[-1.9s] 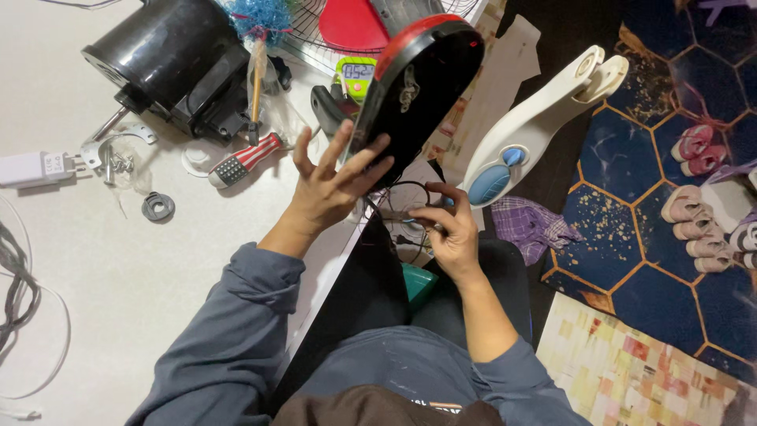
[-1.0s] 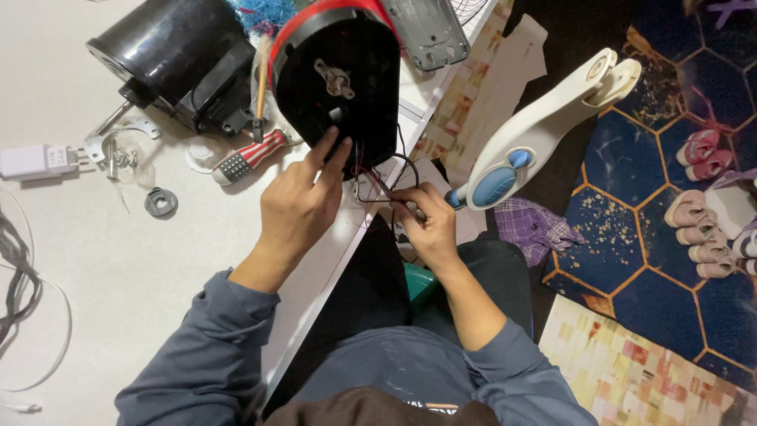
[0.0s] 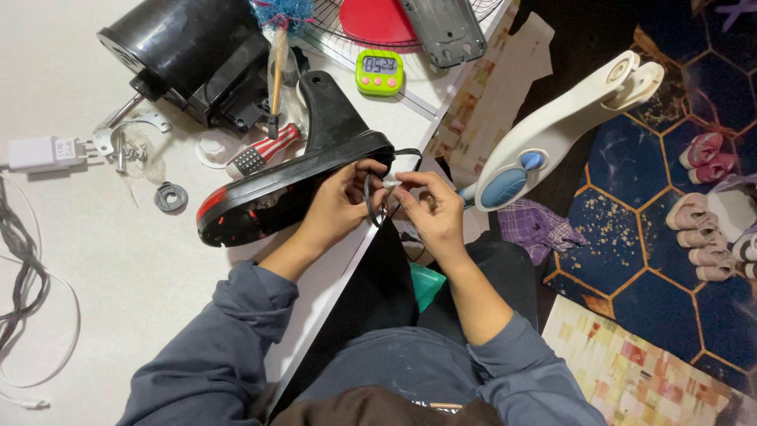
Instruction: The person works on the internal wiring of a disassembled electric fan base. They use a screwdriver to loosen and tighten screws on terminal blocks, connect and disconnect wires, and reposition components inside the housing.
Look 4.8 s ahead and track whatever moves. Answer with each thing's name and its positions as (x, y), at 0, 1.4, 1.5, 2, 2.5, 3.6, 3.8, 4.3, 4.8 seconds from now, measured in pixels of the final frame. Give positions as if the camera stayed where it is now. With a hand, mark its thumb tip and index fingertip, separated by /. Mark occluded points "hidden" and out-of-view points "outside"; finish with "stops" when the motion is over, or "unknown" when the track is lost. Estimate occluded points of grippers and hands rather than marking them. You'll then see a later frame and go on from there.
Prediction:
black and red fan base housing: (298, 183) (305, 187) (305, 188) (305, 187) (306, 187) (310, 177) stops
round rotary switch with colored wires: (381, 195) (388, 191) (388, 191) (386, 191) (387, 192) (403, 191) (404, 190) (398, 188) (397, 193)
thin metal screwdriver: (423, 199) (422, 187) (422, 187) (418, 193) hidden (419, 236) (421, 233) (427, 221) (434, 208)
left hand: (387, 197)/(384, 171) (388, 198)/(380, 172) (388, 196)/(379, 172) (385, 189)/(381, 167) (376, 183)/(383, 165) (392, 197)/(387, 157) (394, 197)/(389, 160) (390, 196)/(385, 166) (395, 200)/(393, 179)
right hand: (402, 195)/(405, 180) (404, 175)/(398, 179) (406, 173)/(399, 181) (399, 184)/(397, 175) (414, 177)/(418, 168) (425, 189)/(413, 196) (426, 186)/(416, 195) (414, 195)/(414, 189) (417, 199)/(419, 191)

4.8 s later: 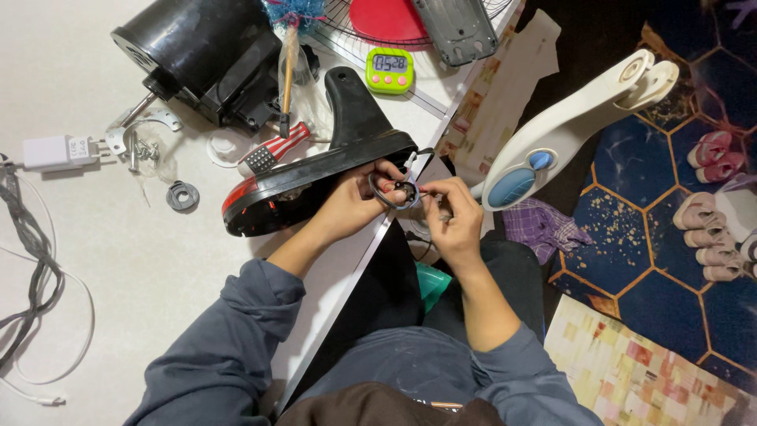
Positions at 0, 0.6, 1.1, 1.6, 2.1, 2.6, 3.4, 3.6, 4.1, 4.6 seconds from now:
black and red fan base housing: (319, 178) (323, 178) (322, 168) (310, 175) (330, 235) (353, 209) (332, 83) (337, 105) (343, 132) (353, 145)
round rotary switch with colored wires: (405, 192) (407, 190) (452, 179) (471, 199) (524, 218) (589, 215) (510, 180) (499, 177) (445, 177) (433, 183)
thin metal screwdriver: (442, 207) (442, 206) (480, 217) (501, 219) (545, 229) (589, 235) (508, 232) (503, 229) (471, 227) (468, 223)
left hand: (403, 198)/(401, 177) (404, 197)/(408, 178) (387, 189)/(397, 157) (371, 198)/(345, 144) (356, 239)/(381, 185) (374, 224)/(416, 152) (347, 132)/(352, 128) (353, 147)/(359, 139) (371, 162)/(379, 137) (431, 202)/(434, 172)
right hand: (426, 198)/(427, 190) (428, 193)/(429, 187) (474, 183)/(470, 179) (494, 204)/(489, 197) (557, 216)/(552, 211) (621, 220)/(617, 213) (534, 185)/(520, 184) (525, 181)/(513, 176) (470, 185)/(464, 179) (456, 187)/(450, 180)

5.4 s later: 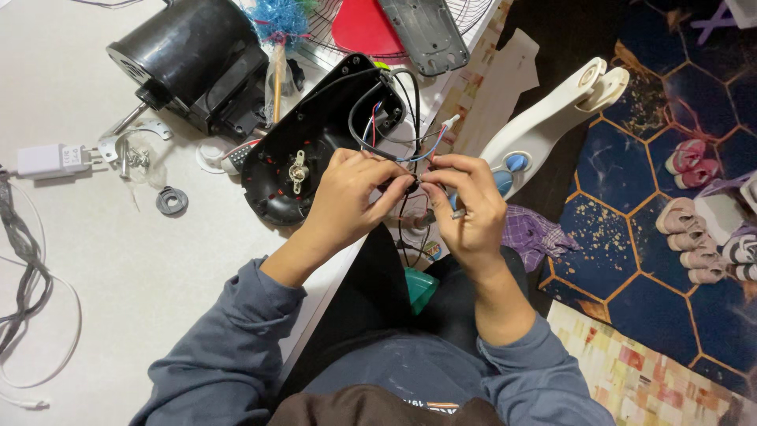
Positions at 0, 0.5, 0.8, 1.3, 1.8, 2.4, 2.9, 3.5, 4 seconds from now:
black and red fan base housing: (319, 136) (319, 136) (319, 136) (319, 136) (319, 136) (319, 136) (319, 136) (353, 152) (353, 149)
round rotary switch with colored wires: (410, 183) (412, 181) (411, 183) (408, 182) (406, 178) (426, 194) stops
thin metal screwdriver: (458, 213) (462, 198) (463, 196) (459, 212) (446, 189) (453, 217) (448, 220) (446, 212) (451, 207)
left hand: (409, 184)/(404, 179) (405, 189)/(403, 177) (404, 190)/(400, 178) (404, 187)/(404, 175) (405, 183)/(403, 174) (413, 202)/(416, 191) (411, 203)/(417, 191) (413, 201)/(412, 191) (418, 201)/(411, 198)
right hand: (426, 185)/(431, 176) (430, 184)/(432, 181) (426, 187)/(425, 183) (420, 190)/(428, 184) (450, 208)/(442, 180) (445, 218)/(442, 198) (443, 221)/(439, 201) (436, 215)/(435, 197) (436, 198)/(445, 194)

